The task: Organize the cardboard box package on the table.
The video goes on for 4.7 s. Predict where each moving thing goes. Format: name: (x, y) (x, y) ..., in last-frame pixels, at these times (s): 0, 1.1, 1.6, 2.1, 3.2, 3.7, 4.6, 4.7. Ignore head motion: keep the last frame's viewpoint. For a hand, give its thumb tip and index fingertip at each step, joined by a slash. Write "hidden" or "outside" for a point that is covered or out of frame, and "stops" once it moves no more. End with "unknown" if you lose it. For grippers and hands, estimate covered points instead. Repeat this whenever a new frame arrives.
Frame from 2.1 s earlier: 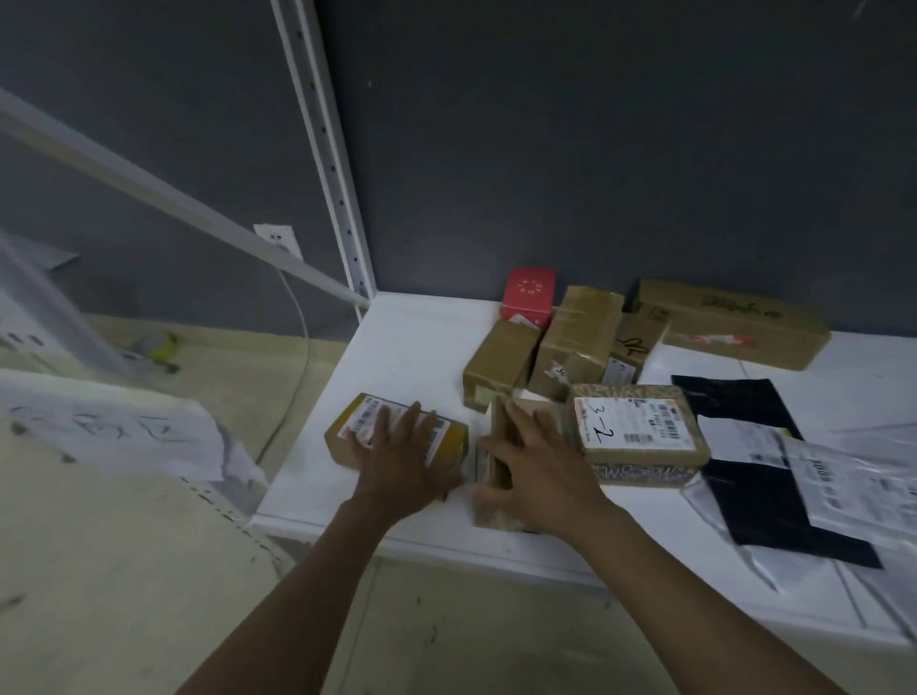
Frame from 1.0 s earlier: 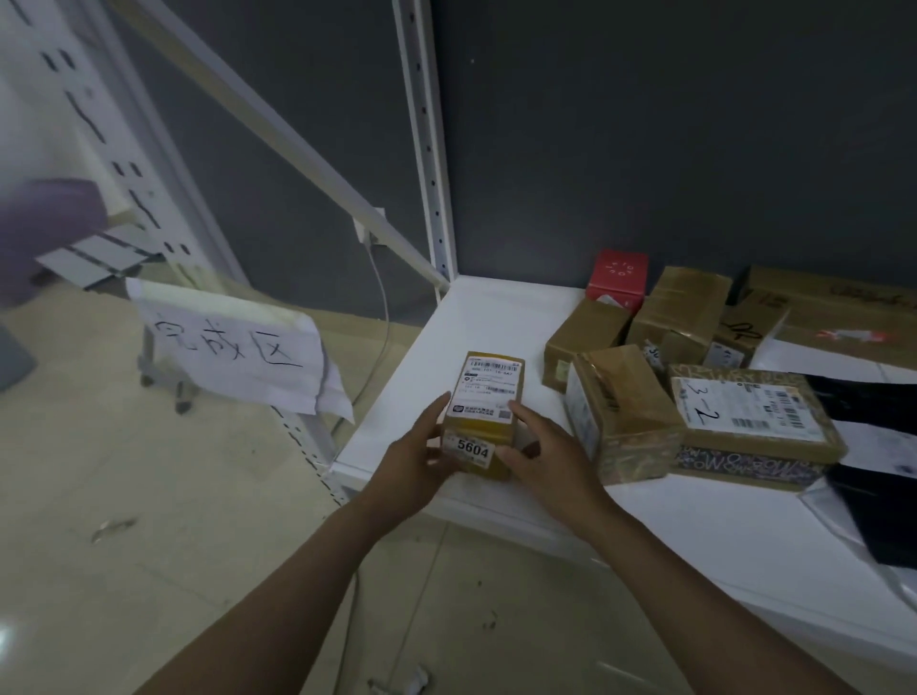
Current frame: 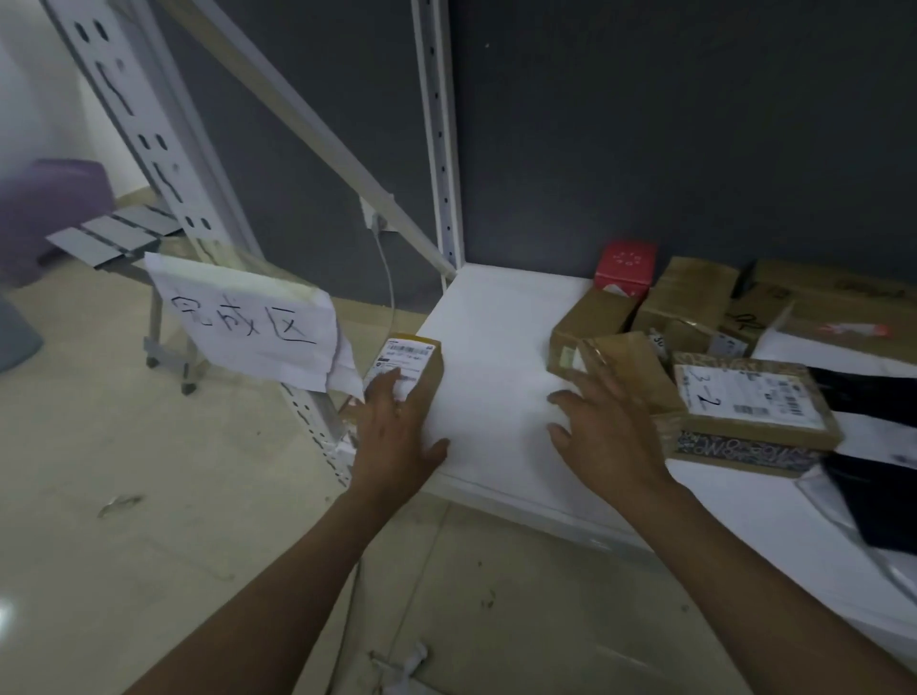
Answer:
brown box wrapped in glossy tape: (635, 384) (589, 393) (579, 398) (532, 414) (454, 398) (448, 394) stops
box with black patterned tape marked 3-2: (749, 411) (749, 411) (749, 411) (749, 411) (749, 411) (737, 410) (702, 439) (696, 442)
left hand: (444, 446)/(423, 370) (601, 434)/(531, 337) (581, 456)/(538, 359) (491, 457)/(486, 390) (455, 430)/(419, 348) (640, 412)/(621, 350) (724, 469)/(677, 410) (707, 464)/(691, 434)
right hand: (558, 445)/(562, 412) (660, 363)/(623, 369) (621, 369)/(612, 372) (531, 451)/(517, 408) (456, 440)/(466, 363) (721, 419)/(722, 391) (748, 454)/(767, 413) (739, 446)/(757, 411)

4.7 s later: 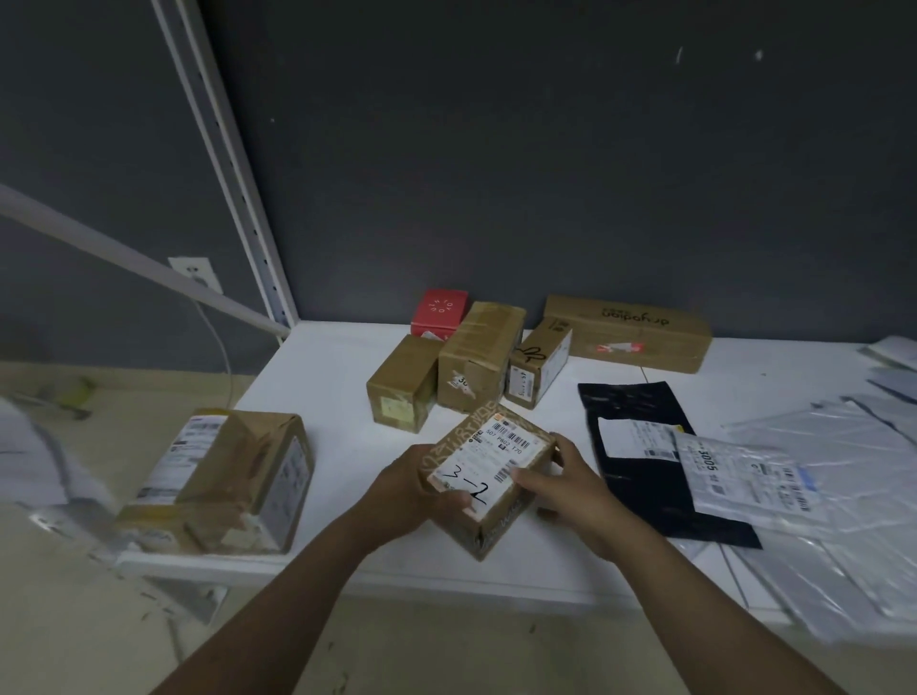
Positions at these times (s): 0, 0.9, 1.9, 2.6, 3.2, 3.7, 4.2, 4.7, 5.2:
brown box wrapped in glossy tape: (251, 480) (251, 480) (251, 480) (251, 480) (245, 470) (230, 473) stops
box with black patterned tape marked 3-2: (487, 474) (376, 461) (319, 485) (359, 468) (314, 482) (317, 466) stops
small brown box with pale green sticker: (405, 381) (405, 381) (405, 381) (405, 381) (405, 381) (405, 381) (413, 368) (411, 327) (477, 394)
left hand: (480, 498)/(470, 470) (362, 493)/(308, 367) (308, 511)/(300, 414) (348, 516)/(326, 405) (248, 541)/(263, 435) (351, 428)/(331, 370) (430, 388)/(395, 371) (409, 338)/(377, 313) (472, 467)/(436, 367)
right hand: (510, 474)/(529, 437) (402, 462)/(431, 375) (337, 502)/(348, 419) (373, 459)/(369, 432) (319, 529)/(318, 465) (381, 451)/(388, 412) (476, 407)/(473, 362) (468, 374)/(468, 349) (521, 360)/(499, 343)

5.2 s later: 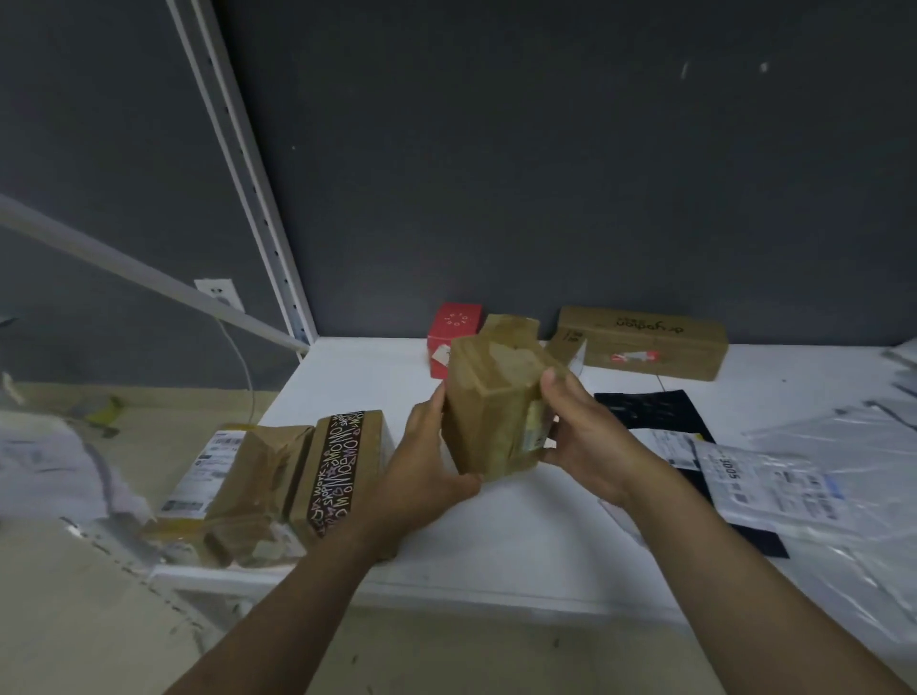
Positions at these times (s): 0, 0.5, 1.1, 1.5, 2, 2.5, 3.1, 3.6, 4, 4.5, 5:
small brown box with pale green sticker: (497, 406) (477, 420) (475, 450) (481, 437) (457, 496) (433, 497) (409, 494) stops
brown taped box with torn label: (510, 331) (510, 331) (510, 331) (510, 331) (510, 331) (510, 331) (510, 331) (509, 358) (503, 362) (535, 466) (509, 491)
left hand: (494, 477)/(456, 380) (450, 414)/(433, 372) (456, 404)/(480, 423) (485, 460)/(468, 425) (417, 503)/(422, 447) (374, 477)/(374, 427) (395, 435)/(374, 392) (523, 387)/(484, 346) (511, 368)/(471, 334) (531, 477)/(521, 417) (462, 509)/(479, 459)
right hand: (541, 372)/(517, 355) (509, 428)/(508, 373) (504, 419)/(487, 399) (508, 420)/(496, 391) (464, 522)/(454, 452) (438, 549)/(419, 472) (442, 491)/(442, 439) (577, 421)/(574, 391) (556, 412)/(550, 385) (563, 430)/(546, 442) (513, 498)/(530, 436)

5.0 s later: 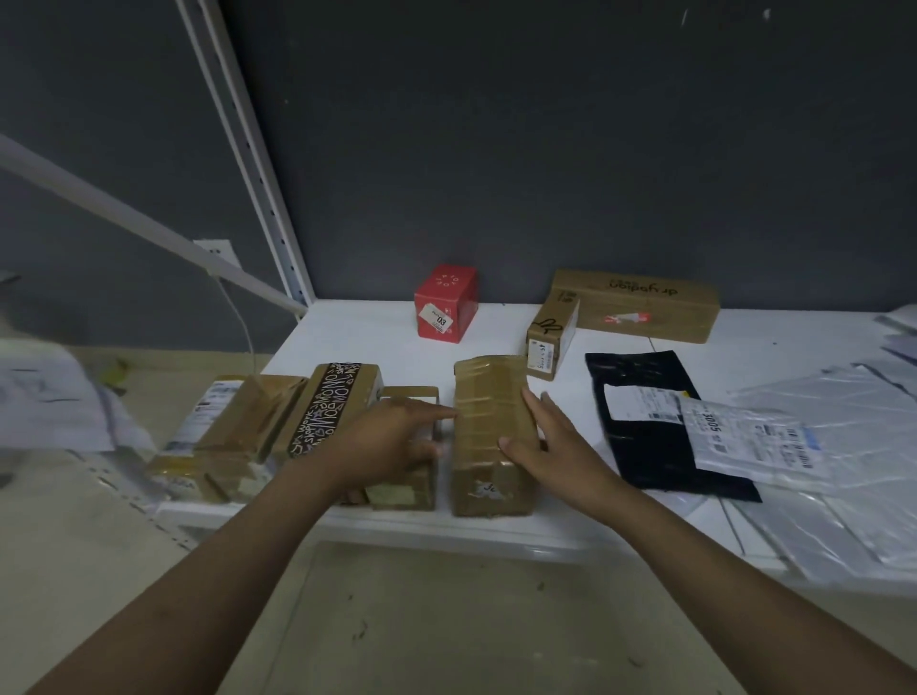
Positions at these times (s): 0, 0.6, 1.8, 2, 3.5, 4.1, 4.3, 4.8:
brown taped box with torn label: (493, 434) (464, 432) (470, 426) stops
red box: (446, 301) (446, 301) (459, 297) (474, 261) (591, 394) (543, 443) stops
left hand: (446, 447)/(464, 403) (399, 431)/(398, 419) (469, 304)/(442, 275) (478, 272)/(447, 240) (561, 435)/(561, 349) (508, 474)/(517, 400) (524, 462)/(519, 397) (540, 370)/(539, 333)
right hand: (495, 437)/(514, 383) (463, 427)/(482, 385) (523, 345)/(528, 321) (527, 331)/(532, 297) (597, 365)/(603, 331) (551, 444)/(565, 401) (549, 451)/(562, 403) (595, 404)/(611, 400)

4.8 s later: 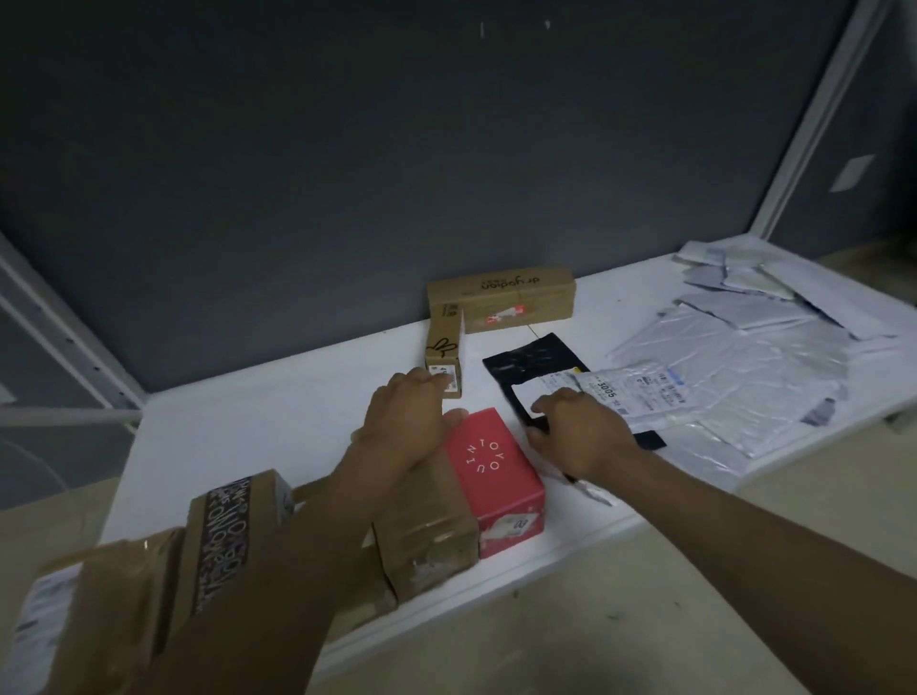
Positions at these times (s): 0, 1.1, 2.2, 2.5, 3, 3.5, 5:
narrow brown box with black drawing: (446, 348) (498, 341) (618, 393) (619, 403) (553, 457) (546, 454) (546, 454)
black delivery bag with white label: (547, 387) (547, 387) (547, 387) (547, 387) (547, 387) (569, 406) (650, 386)
left hand: (467, 408)/(450, 368) (507, 345)/(474, 326) (646, 385)/(620, 366) (642, 439)/(624, 384) (547, 503)/(519, 428) (582, 492)/(533, 434) (577, 322)/(558, 289)
right hand: (528, 424)/(536, 411) (599, 360)/(576, 335) (637, 381)/(614, 366) (629, 387)/(598, 392) (568, 463)/(551, 408) (578, 457)/(558, 438) (634, 358)/(623, 326)

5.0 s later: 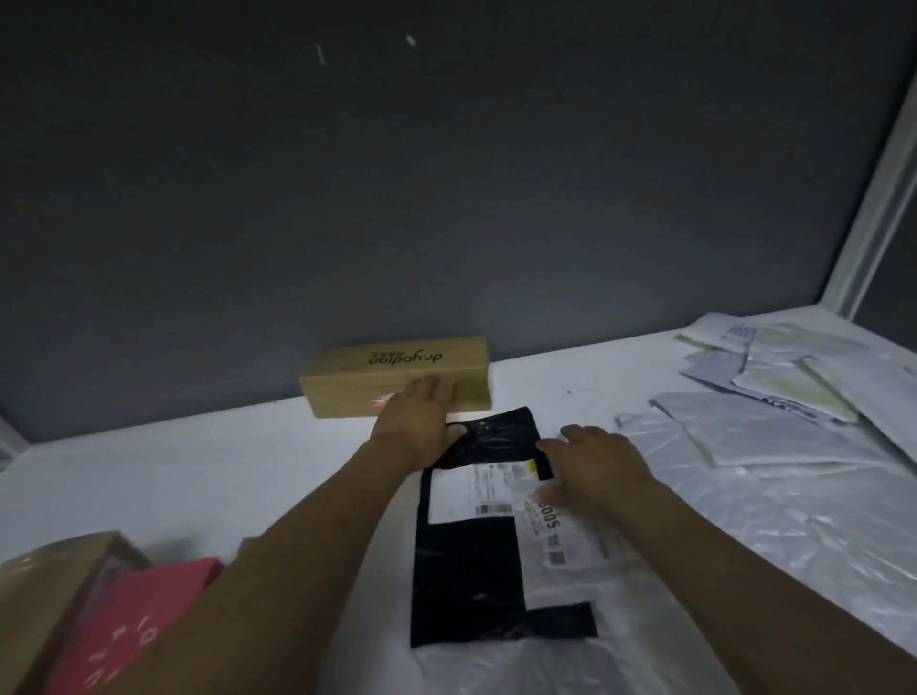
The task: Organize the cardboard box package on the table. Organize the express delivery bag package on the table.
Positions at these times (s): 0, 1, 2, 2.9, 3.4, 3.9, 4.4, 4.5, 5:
long brown box with red sticker: (396, 375) (384, 393) (378, 509) (314, 537) (357, 597) (335, 610) (326, 577) stops
left hand: (462, 422)/(448, 372) (465, 437)/(472, 358) (309, 621)/(300, 494) (92, 676)/(207, 491) outside/(279, 585) outside/(235, 608) outside/(308, 600) outside/(327, 621) (547, 681)/(515, 567)
right hand: (531, 491)/(536, 435) (535, 492)/(548, 449) outside/(410, 554) outside/(314, 465) outside/(339, 627) outside/(302, 694) outside/(319, 637) outside/(367, 599) (615, 660)/(597, 560)

